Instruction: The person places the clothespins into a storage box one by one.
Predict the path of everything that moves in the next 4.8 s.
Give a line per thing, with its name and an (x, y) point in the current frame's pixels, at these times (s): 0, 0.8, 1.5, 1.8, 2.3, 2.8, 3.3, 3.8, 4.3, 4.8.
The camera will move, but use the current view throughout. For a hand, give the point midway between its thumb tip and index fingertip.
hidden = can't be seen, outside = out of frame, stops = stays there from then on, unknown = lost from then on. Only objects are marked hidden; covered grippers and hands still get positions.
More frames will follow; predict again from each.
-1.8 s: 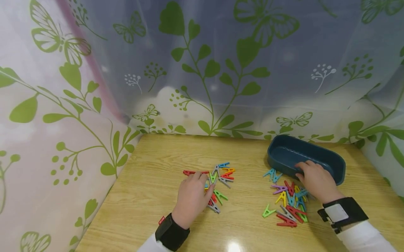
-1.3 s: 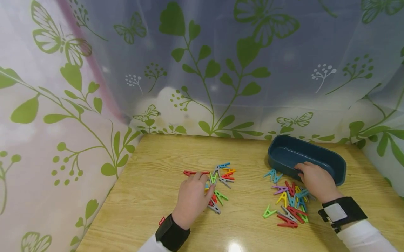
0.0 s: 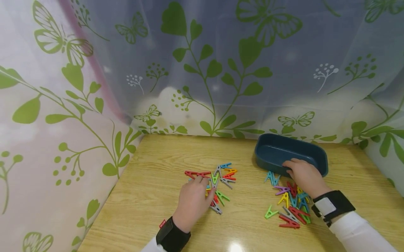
dark blue storage box: (291, 156) (281, 154) (276, 155) (274, 155) (273, 155) (272, 155) (269, 155) (266, 155) (264, 155) (262, 156)
left hand: (212, 183) (221, 184) (239, 169) (241, 166) (242, 166) (242, 167) (243, 169) (243, 172) (246, 175) (250, 178)
right hand: (280, 167) (273, 165) (271, 167) (269, 167) (268, 168) (268, 168) (268, 168) (268, 168) (270, 167) (271, 165)

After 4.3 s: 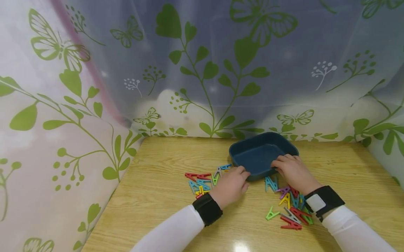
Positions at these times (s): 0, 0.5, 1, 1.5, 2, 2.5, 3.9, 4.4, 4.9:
left hand: (246, 176) (250, 179) (256, 186) (259, 190) (257, 184) (242, 170) (237, 168) (239, 173) (242, 177)
right hand: (270, 168) (272, 166) (275, 165) (274, 167) (271, 171) (261, 179) (262, 183) (267, 183) (271, 182)

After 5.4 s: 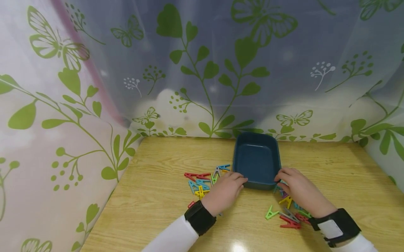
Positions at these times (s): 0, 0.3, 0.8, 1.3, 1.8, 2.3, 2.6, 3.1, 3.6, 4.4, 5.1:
dark blue storage box: (256, 161) (256, 163) (255, 165) (254, 168) (253, 172) (252, 175) (252, 177) (251, 180) (251, 183) (251, 187) (251, 189)
left hand: (243, 180) (242, 181) (242, 186) (242, 191) (241, 196) (241, 201) (240, 204) (239, 208) (238, 211) (239, 219) (240, 222)
right hand: (273, 182) (272, 184) (272, 187) (272, 190) (272, 195) (272, 199) (272, 202) (271, 206) (271, 209) (272, 215) (273, 218)

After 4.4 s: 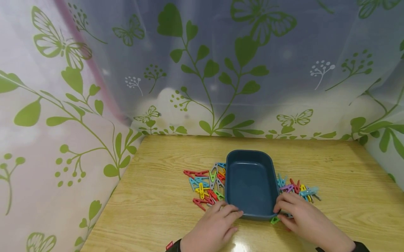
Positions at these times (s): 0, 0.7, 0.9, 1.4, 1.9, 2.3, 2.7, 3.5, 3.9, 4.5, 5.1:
left hand: (239, 216) (239, 219) (239, 220) (235, 214) (237, 202) (231, 181) (227, 177) (227, 181) stops
right hand: (271, 212) (272, 215) (272, 215) (271, 209) (267, 199) (264, 187) (267, 183) (272, 178) (279, 166) (282, 175) (278, 184)

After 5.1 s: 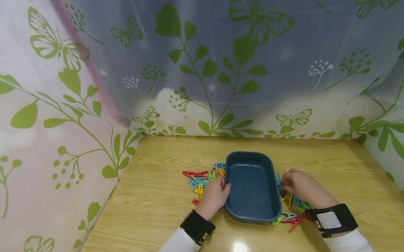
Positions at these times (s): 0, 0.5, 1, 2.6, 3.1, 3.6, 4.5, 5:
purple clothespin: (284, 189) (282, 188) (284, 178) (262, 210) stops
light blue clothespin: (311, 191) (311, 191) (311, 191) (311, 191) (311, 191) (308, 192) (281, 181) (258, 204)
right hand: (278, 184) (277, 186) (278, 176) (257, 198) (299, 175) (311, 183) (283, 177) (258, 198)

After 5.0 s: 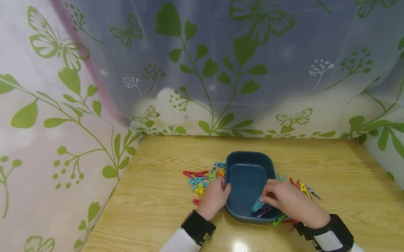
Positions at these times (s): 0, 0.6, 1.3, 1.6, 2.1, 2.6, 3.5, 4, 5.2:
light blue clothespin: (259, 204) (259, 212) (256, 215) stops
gray clothespin: (313, 193) (313, 193) (313, 193) (313, 193) (313, 193) (313, 193) (311, 192) hidden (262, 208)
right hand: (259, 197) (257, 204) (279, 177) (291, 175) (297, 179) (309, 180) (312, 190) unknown

